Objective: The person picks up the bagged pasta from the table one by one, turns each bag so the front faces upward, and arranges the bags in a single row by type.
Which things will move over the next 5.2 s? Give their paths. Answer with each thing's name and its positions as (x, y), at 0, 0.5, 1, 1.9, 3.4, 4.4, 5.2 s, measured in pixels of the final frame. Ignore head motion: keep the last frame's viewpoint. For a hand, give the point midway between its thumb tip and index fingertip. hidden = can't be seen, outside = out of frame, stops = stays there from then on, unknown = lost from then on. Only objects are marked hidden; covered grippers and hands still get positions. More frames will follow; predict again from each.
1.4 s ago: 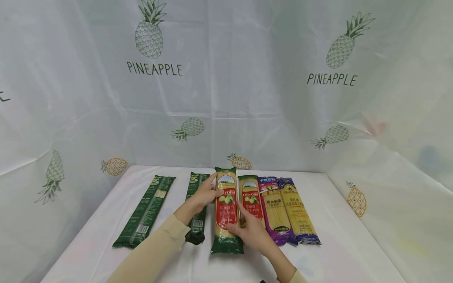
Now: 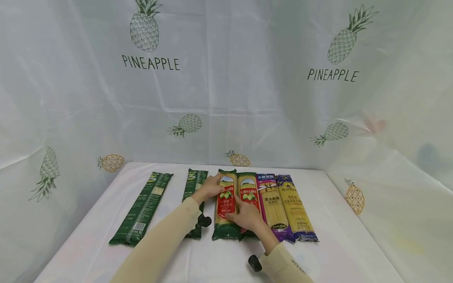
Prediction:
left hand: (222, 182) (223, 183) (223, 183) (223, 183) (209, 177) (189, 180) (193, 180)
right hand: (230, 207) (231, 208) (233, 210) (232, 211) (227, 210) (194, 214) (193, 215)

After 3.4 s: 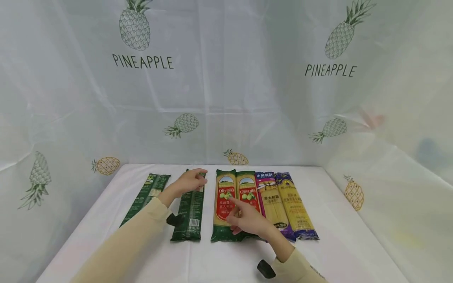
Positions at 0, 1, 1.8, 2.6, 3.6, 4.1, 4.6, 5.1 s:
green Olivoila spaghetti bag: (191, 204) (190, 204) (190, 204) (209, 201) (225, 202) (226, 200) (226, 201) (225, 196)
left hand: (207, 178) (186, 181) (191, 181) (206, 173) (223, 172) (225, 174) (224, 174) (219, 171)
right hand: (226, 211) (192, 216) (191, 217) (212, 215) (233, 208) stops

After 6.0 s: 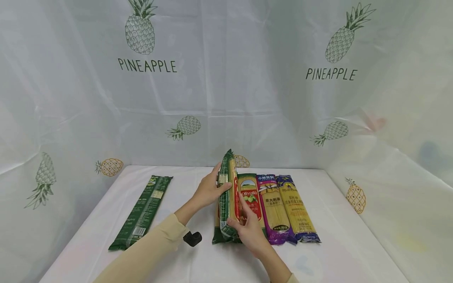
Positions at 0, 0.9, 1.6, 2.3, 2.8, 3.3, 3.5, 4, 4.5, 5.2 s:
green Olivoila spaghetti bag: (228, 196) (227, 196) (228, 197) (227, 198) (224, 198) (222, 199) (223, 200) (221, 201) (213, 201) (205, 203)
left hand: (227, 173) (221, 171) (221, 172) (223, 173) (220, 173) (217, 173) (216, 174) (213, 173) (205, 172) (198, 177)
right hand: (234, 207) (236, 202) (234, 205) (232, 206) (232, 204) (231, 207) (231, 207) (229, 207) (220, 207) (209, 210)

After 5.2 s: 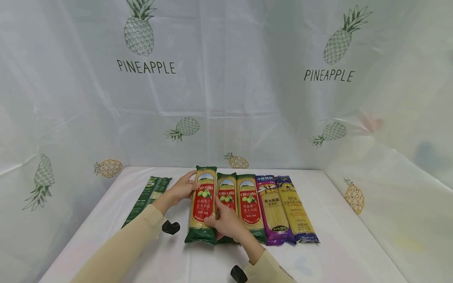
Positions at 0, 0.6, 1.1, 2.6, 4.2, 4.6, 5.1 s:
left hand: (197, 178) (198, 183) (199, 184) (199, 184) (157, 179) (137, 187) (141, 192)
right hand: (208, 210) (207, 213) (207, 212) (208, 213) (191, 218) (161, 226) (140, 229)

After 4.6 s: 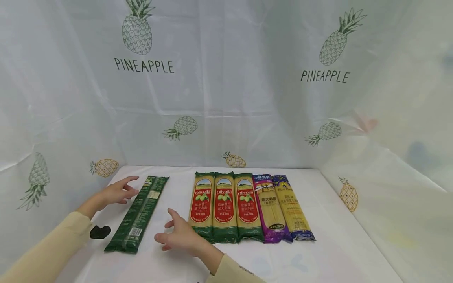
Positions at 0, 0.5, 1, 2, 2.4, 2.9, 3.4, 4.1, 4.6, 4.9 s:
green Olivoila spaghetti bag: (140, 212) (140, 213) (141, 213) (200, 205) (218, 201) (222, 199) stops
left hand: (134, 186) (138, 192) (143, 193) (196, 182) (212, 178) (215, 178) (220, 177) (218, 176) stops
right hand: (159, 225) (138, 228) (141, 230) (204, 221) (229, 211) (229, 211) (228, 209) (228, 209) (233, 203) (231, 204)

